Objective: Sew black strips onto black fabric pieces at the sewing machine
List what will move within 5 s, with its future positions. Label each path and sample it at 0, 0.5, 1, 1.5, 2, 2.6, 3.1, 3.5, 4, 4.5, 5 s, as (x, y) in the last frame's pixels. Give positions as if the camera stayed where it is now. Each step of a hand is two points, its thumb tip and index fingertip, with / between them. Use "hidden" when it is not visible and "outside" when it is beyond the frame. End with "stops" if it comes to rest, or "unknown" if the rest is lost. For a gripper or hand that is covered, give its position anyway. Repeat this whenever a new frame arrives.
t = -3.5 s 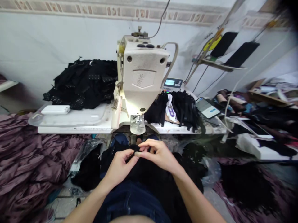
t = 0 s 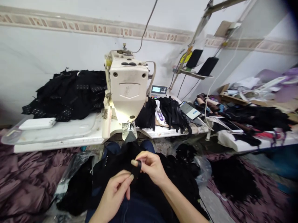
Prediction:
black fabric piece with studs: (125, 164) (125, 164) (131, 168) (131, 165) (130, 165) (134, 166) (128, 169) (129, 169) (130, 170) (134, 169) (134, 169)
narrow black strip: (136, 172) (140, 167) (138, 169) (134, 148) (135, 136) (135, 136) (134, 141) (138, 141) (133, 138) (134, 129) (135, 128)
left hand: (131, 177)/(134, 189) (124, 197)/(124, 202) (130, 148)/(133, 138) (134, 150)/(133, 139) (128, 145)/(135, 138) (128, 144)/(135, 134) (126, 143)/(123, 142) (131, 145)/(129, 152) (131, 148)/(135, 148) (133, 149)/(134, 137) (130, 149)/(133, 139)
right hand: (134, 162)/(137, 161) (147, 144)/(147, 147) (131, 176)/(137, 174) (129, 135)/(132, 137) (136, 142)/(137, 151) (138, 140)/(136, 148) (130, 153)/(137, 156) (133, 148)/(138, 142) (134, 131)/(136, 132) (133, 122)/(132, 122) (136, 121)/(135, 124)

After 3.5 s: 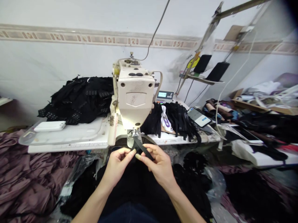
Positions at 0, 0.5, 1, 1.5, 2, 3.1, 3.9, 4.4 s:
narrow black strip: (143, 149) (138, 145) (139, 135) (140, 134) (149, 141) (142, 167) (138, 144) (140, 143)
left hand: (136, 152)/(134, 159) (136, 156)/(140, 156) (138, 157)/(139, 144) (135, 157)/(138, 146) (110, 159)/(111, 158) (142, 186)/(147, 183) (135, 157)/(139, 148) (138, 158)/(143, 147)
right hand: (139, 156)/(143, 150) (140, 137)/(141, 139) (139, 128)/(138, 128) (141, 127)/(141, 130) (148, 154)/(152, 153) (137, 172)/(141, 177) (136, 141)/(135, 144) (144, 144)/(138, 138)

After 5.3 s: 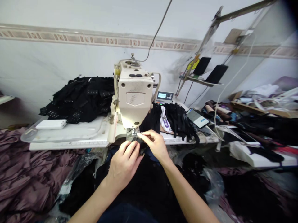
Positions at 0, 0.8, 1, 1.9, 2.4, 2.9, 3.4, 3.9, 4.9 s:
black fabric piece with studs: (140, 180) (140, 177) (140, 176) (137, 168) (160, 188) (195, 197) hidden hidden hidden
black fabric piece with studs: hidden hidden hidden hidden hidden (134, 185) (142, 183) (142, 182) (145, 179)
narrow black strip: (139, 139) (141, 136) (142, 136) (147, 139) hidden hidden hidden hidden hidden
left hand: (139, 155)/(142, 145) (140, 150)/(141, 140) (140, 150)/(141, 139) (127, 148)/(128, 150) (152, 180)/(155, 174) outside (143, 160)/(143, 157) (146, 170)/(146, 165) (162, 184)/(158, 169)
right hand: (140, 134)/(140, 138) (141, 137)/(141, 141) (141, 137)/(141, 141) (147, 141)/(146, 143) (177, 159)/(174, 158) (225, 179)/(221, 181) (173, 173)/(173, 172) unknown

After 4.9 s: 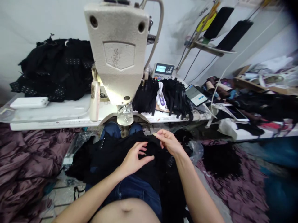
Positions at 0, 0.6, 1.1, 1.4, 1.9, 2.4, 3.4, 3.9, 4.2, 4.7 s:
black fabric piece with studs: (135, 155) (131, 161) (125, 156) (120, 151) (125, 150) (128, 150) (131, 154) (131, 152) (132, 151) (125, 147)
left hand: (153, 156)/(150, 144) (158, 157)/(159, 159) (122, 147)/(123, 152) (113, 127)/(114, 129) (125, 132)/(129, 124) (129, 133)/(133, 122) (129, 131)/(131, 122) (131, 128)/(131, 118) (132, 127)/(131, 117) (114, 127)/(113, 119)
right hand: (154, 134)/(157, 136) (154, 138)/(158, 139) (126, 135)/(129, 135) (122, 116)/(124, 119) (128, 122)/(123, 119) (131, 114)/(128, 115) (129, 114)/(129, 115) (136, 119)/(136, 127) (136, 118)/(136, 125) (140, 132)/(143, 137)

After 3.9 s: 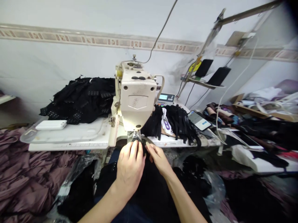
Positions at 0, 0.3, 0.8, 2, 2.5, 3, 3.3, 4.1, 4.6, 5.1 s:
black fabric piece with studs: (144, 180) (146, 178) (137, 174) (145, 187) (142, 190) (138, 181) (140, 182) (146, 171) (141, 171) (136, 172)
narrow black strip: hidden hidden hidden hidden hidden hidden hidden hidden (174, 122) (181, 123)
left hand: (142, 153)/(141, 143) (142, 152)/(141, 142) (126, 151)/(125, 143) (147, 179)/(147, 182) (149, 185)/(143, 187) (131, 157)/(137, 150) (139, 158)/(142, 146) (124, 160)/(128, 151) unknown
right hand: (146, 144)/(145, 152) (146, 143)/(145, 150) (149, 158)/(152, 163) (150, 168)/(152, 161) (144, 168)/(141, 171) (137, 145)/(138, 147) (139, 139)/(142, 138) (160, 170)/(160, 165) (171, 117)/(171, 117) (179, 115)/(178, 116)

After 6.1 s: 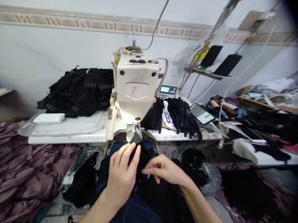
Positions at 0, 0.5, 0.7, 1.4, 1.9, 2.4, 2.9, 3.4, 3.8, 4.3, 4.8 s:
black fabric piece with studs: (139, 173) (138, 171) (138, 170) (136, 174) (137, 174) (134, 170) (132, 174) (137, 176) (139, 175) (140, 174) (134, 168)
narrow black strip: (145, 173) (139, 153) (136, 151) (140, 141) (140, 138) (144, 137) (143, 145) (138, 140) (139, 130) (140, 128) (150, 136)
left hand: (135, 159)/(140, 148) (138, 152)/(139, 141) (140, 153)/(137, 141) (134, 146)/(141, 138) (133, 145)/(138, 135) (128, 145)/(125, 141) (131, 145)/(129, 150) (134, 149)/(136, 147) (137, 152)/(141, 140) (135, 148)/(138, 137) (109, 169)/(109, 171)
right hand: (142, 172)/(145, 177) (139, 148)/(139, 152) (135, 133)/(136, 137) (143, 145)/(141, 153) (142, 144)/(139, 149) (146, 143)/(145, 148) (135, 150)/(140, 145) (138, 132)/(140, 132) (138, 124)/(137, 124) (139, 119)/(140, 121) (150, 148)/(153, 146)

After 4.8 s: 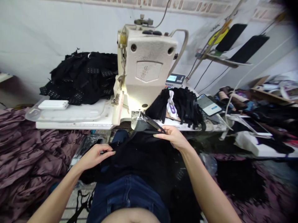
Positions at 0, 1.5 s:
black fabric piece with studs: (137, 154) (141, 160)
narrow black strip: (154, 125) (145, 124)
left hand: (114, 154)/(114, 155) (141, 138)/(144, 127)
right hand: (154, 136)/(157, 135) (146, 120)/(145, 122)

